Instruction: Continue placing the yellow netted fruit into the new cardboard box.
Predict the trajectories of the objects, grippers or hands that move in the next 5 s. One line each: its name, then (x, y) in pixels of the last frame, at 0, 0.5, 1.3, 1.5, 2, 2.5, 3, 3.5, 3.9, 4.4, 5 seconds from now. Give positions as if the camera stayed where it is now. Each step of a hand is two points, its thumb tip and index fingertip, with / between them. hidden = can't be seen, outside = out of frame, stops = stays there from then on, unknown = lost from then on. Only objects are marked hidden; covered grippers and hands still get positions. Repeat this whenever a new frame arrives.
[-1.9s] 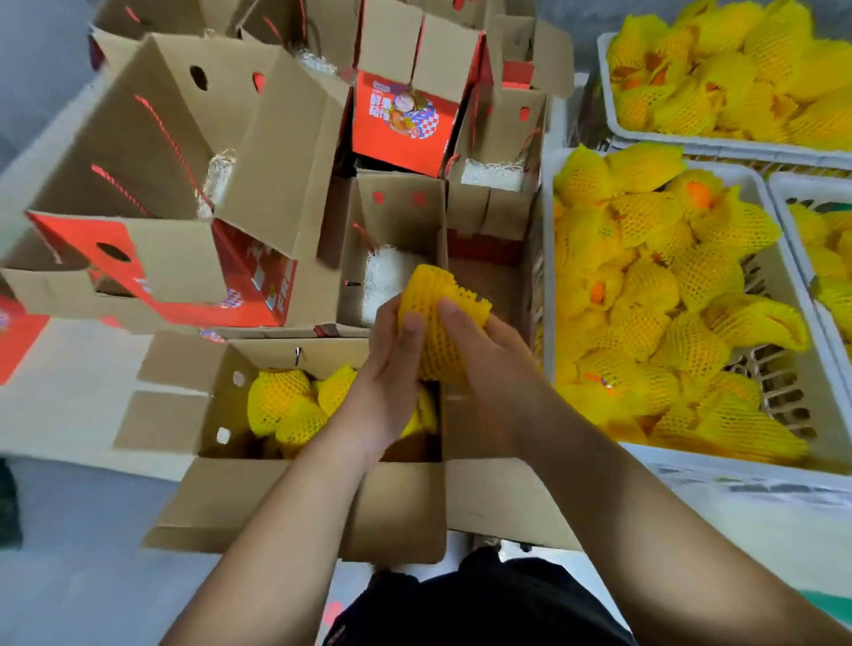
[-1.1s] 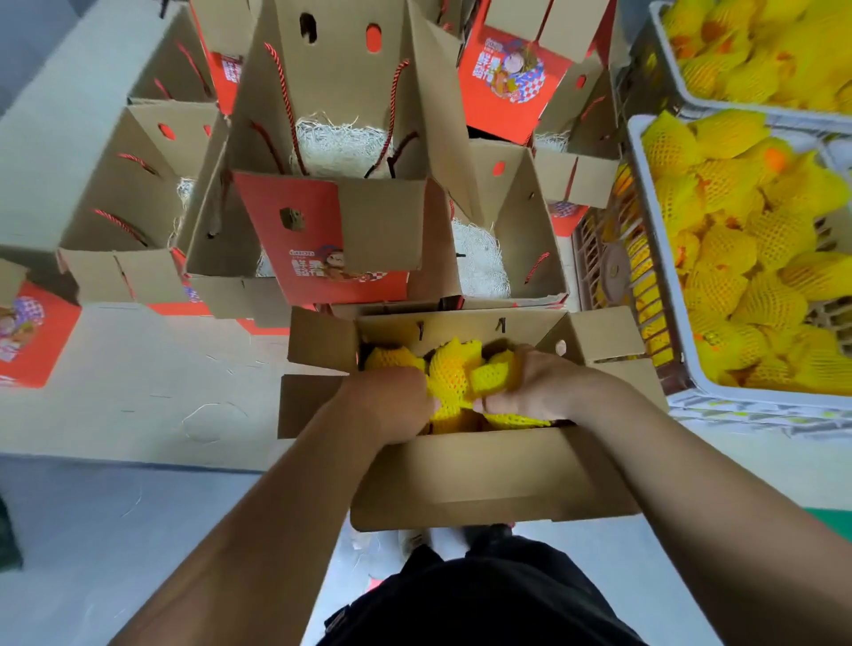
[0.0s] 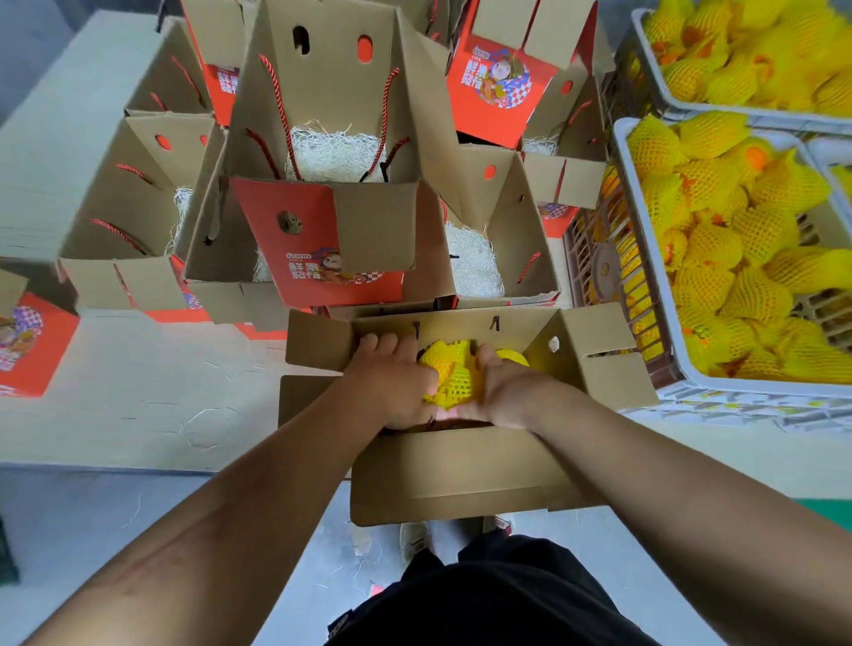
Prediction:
yellow netted fruit: (457, 382) (463, 399) (465, 394) (473, 394) (473, 398) stops
yellow netted fruit: hidden hidden hidden hidden hidden hidden (745, 293) (758, 271) (603, 302) (464, 333) (508, 366)
left hand: (442, 412)/(430, 385) (436, 413)/(436, 392) (448, 398)/(449, 395) (464, 401)/(459, 395) (657, 291)/(657, 296) (724, 315)/(725, 310) (752, 295)/(741, 269) (731, 244)/(751, 243) (583, 241)/(580, 247) (476, 293)/(471, 282) (461, 350)/(456, 367)
right hand: (441, 415)/(478, 361) (500, 400)/(476, 349) (487, 404)/(488, 397) (490, 403)/(488, 399) (658, 302)/(648, 304) (703, 342)/(682, 305) (727, 320)/(728, 274) (739, 268)/(732, 245) (604, 257)/(608, 264) (490, 247)/(493, 272) (482, 351)/(510, 336)

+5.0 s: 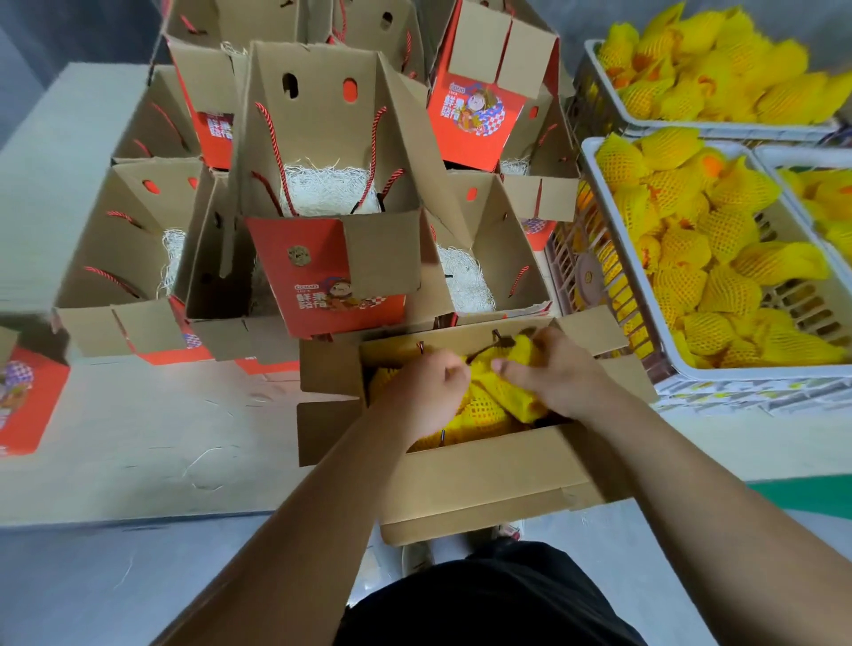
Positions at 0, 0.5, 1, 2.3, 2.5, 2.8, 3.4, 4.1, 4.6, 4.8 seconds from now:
yellow netted fruit: (513, 377) (511, 394) (508, 391) hidden hidden (558, 387) stops
yellow netted fruit: (781, 262) (781, 262) (781, 262) hidden hidden (781, 230) (701, 268) (718, 283) (470, 373) (411, 362)
yellow netted fruit: (728, 232) (728, 232) (728, 232) (728, 232) (728, 232) (728, 232) (723, 227) (777, 219) (512, 319) (469, 326)
left hand: (468, 365)/(463, 383) (427, 419)/(430, 405) (477, 427)/(481, 407) (721, 267)/(729, 256) (704, 278)/(709, 270) (752, 227)/(728, 223) (682, 231)/(686, 224) (740, 232)/(711, 234) (483, 320)/(482, 320) (423, 344)/(402, 316)
right hand: (488, 364)/(511, 348) (527, 413)/(524, 392) (525, 395)/(521, 377) (764, 277)/(758, 245) (775, 268)/(758, 237) (777, 240)/(783, 215) (715, 248)/(744, 210) (790, 193)/(773, 196) (528, 289)/(522, 271) (481, 313)/(461, 306)

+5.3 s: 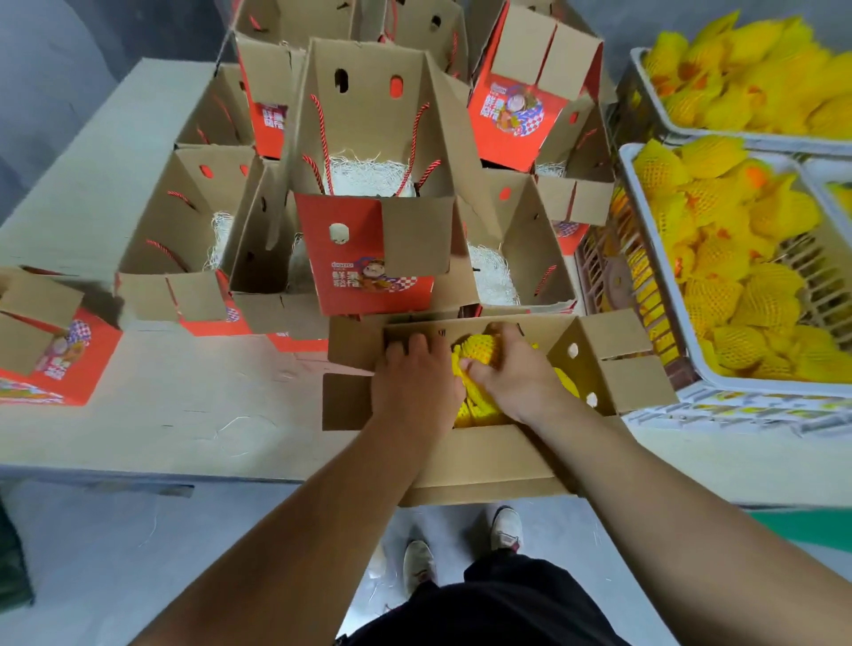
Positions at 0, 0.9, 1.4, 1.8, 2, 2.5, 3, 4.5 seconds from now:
yellow netted fruit: (427, 364) (418, 394) stops
yellow netted fruit: (479, 362) (486, 385) stops
yellow netted fruit: (672, 220) (672, 220) (672, 220) (671, 219) (675, 216) (698, 211) (572, 276) (531, 345)
left hand: (458, 371)/(434, 348) (674, 292)/(676, 295) (678, 280)/(691, 253) (679, 278)/(693, 249) (676, 282)/(688, 251) (681, 246)/(668, 204) (552, 301)/(538, 270) (484, 399)/(491, 381)
right hand: (466, 357)/(489, 336) (694, 302)/(681, 293) (670, 258)/(672, 211) (645, 242)/(681, 220) (652, 226)/(679, 224) (708, 216)/(694, 213) (583, 265)/(549, 265) (535, 362)/(563, 315)

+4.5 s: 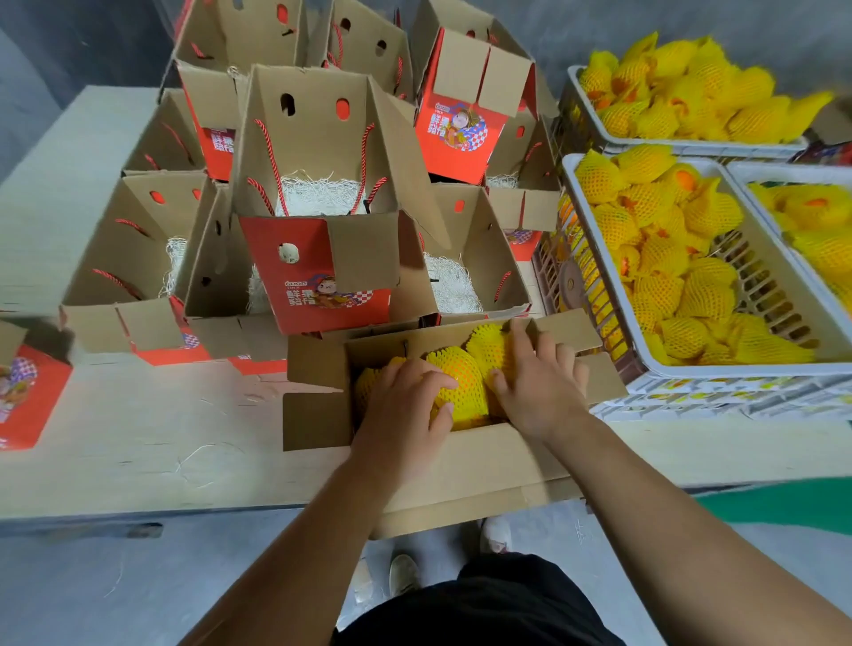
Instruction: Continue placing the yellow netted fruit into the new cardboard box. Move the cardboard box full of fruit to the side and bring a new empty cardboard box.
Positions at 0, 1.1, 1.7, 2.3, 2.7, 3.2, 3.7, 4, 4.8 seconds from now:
open red cardboard fruit box: (446, 400) (461, 397) (434, 439) (31, 598) outside outside outside outside outside
yellow netted fruit: (493, 350) (491, 373) stops
left hand: (447, 406)/(452, 387) (326, 401)/(253, 396) (313, 462)/(329, 467) outside outside outside outside outside outside
right hand: (494, 366)/(518, 319) (548, 385)/(544, 378) (539, 424)/(525, 418) (173, 572)/(131, 577) outside outside outside outside outside

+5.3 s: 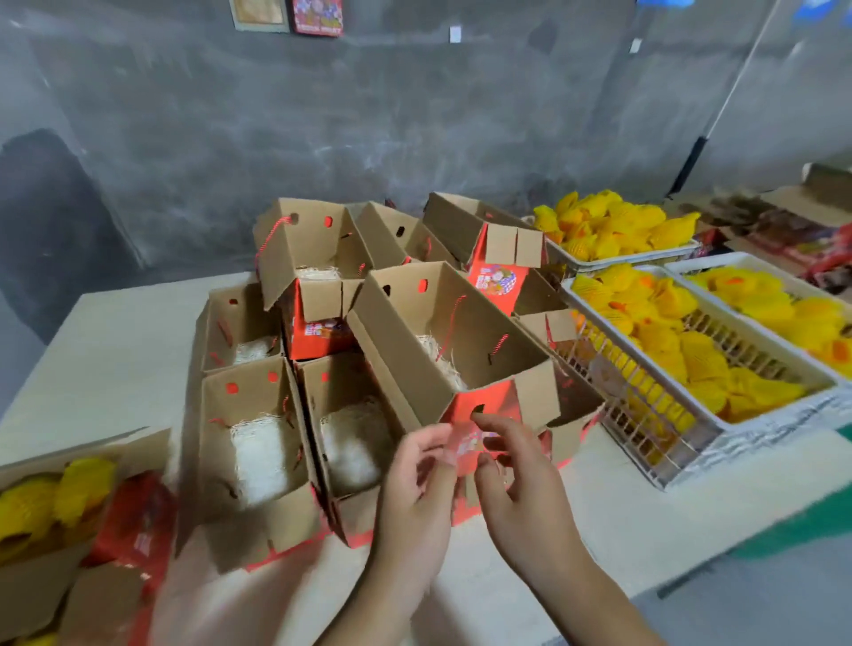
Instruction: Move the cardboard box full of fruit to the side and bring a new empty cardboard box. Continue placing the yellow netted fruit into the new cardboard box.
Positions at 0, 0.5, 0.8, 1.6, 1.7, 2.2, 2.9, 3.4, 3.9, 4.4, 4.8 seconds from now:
red cardboard box with shredded paper lining: (446, 360) (456, 364) (491, 340) (595, 376) (625, 433) (572, 507) (567, 482) stops
yellow netted fruit: hidden hidden hidden hidden hidden hidden hidden hidden (699, 370) (701, 357) (708, 349)
left hand: (456, 452)/(460, 434) (476, 354)/(438, 328) (513, 343)/(503, 318) (540, 404)/(490, 391) (522, 434)/(471, 409) (499, 493)/(503, 502) (594, 451)/(564, 427) (715, 369)/(715, 365) (704, 379)/(690, 360) (714, 376)/(696, 342) (735, 361)/(693, 333)
right hand: (484, 458)/(472, 421) (525, 358)/(527, 329) (580, 331)/(552, 310) (719, 360)/(707, 291) (714, 383)/(696, 332) (639, 460)/(620, 448) (662, 432)/(652, 422) (713, 411)/(679, 382) (705, 396)/(695, 370) (704, 337)/(688, 340) (652, 340)/(670, 332)

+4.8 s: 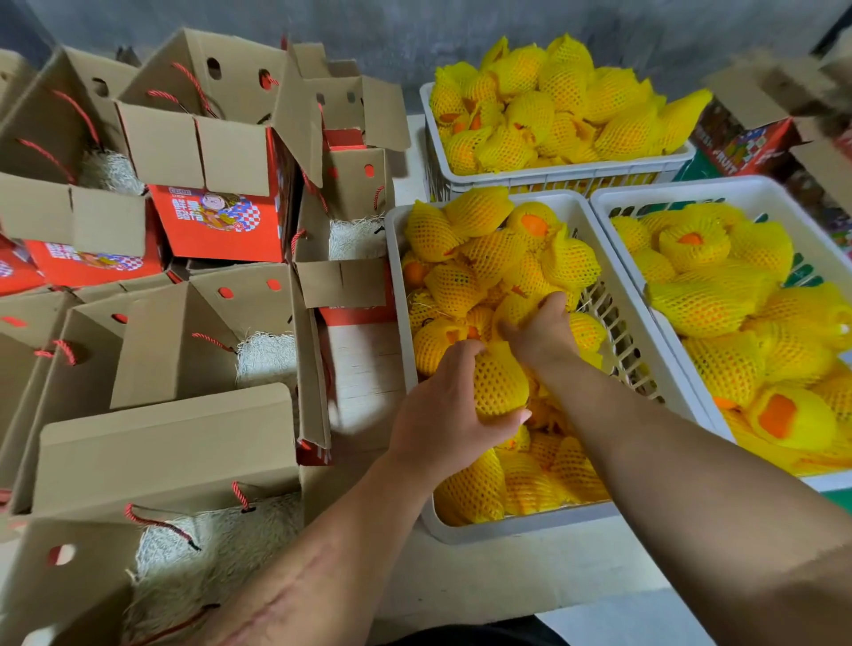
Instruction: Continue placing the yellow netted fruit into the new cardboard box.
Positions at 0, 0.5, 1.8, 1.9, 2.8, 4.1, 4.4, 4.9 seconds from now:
yellow netted fruit: (497, 381) (418, 363) (172, 535) (171, 520) (152, 550) (165, 563) stops
yellow netted fruit: (519, 316) (486, 348) (177, 557) (191, 552) (213, 536) (226, 539) stops
yellow netted fruit: hidden hidden hidden hidden hidden hidden (506, 388) (497, 371)
left hand: (530, 410)/(487, 346) (384, 335)/(405, 329) (170, 550)/(145, 510) (170, 556)/(135, 515) (162, 597)/(164, 578) (527, 382)/(543, 362) (501, 401)/(511, 395) (481, 342)/(489, 347)
right hand: (498, 323)/(539, 312) (463, 363)/(499, 313) (169, 545)/(173, 547) (179, 540)/(188, 538) (203, 534)/(233, 508) (553, 362)/(569, 334) (537, 388)/(565, 351) (544, 349)/(549, 309)

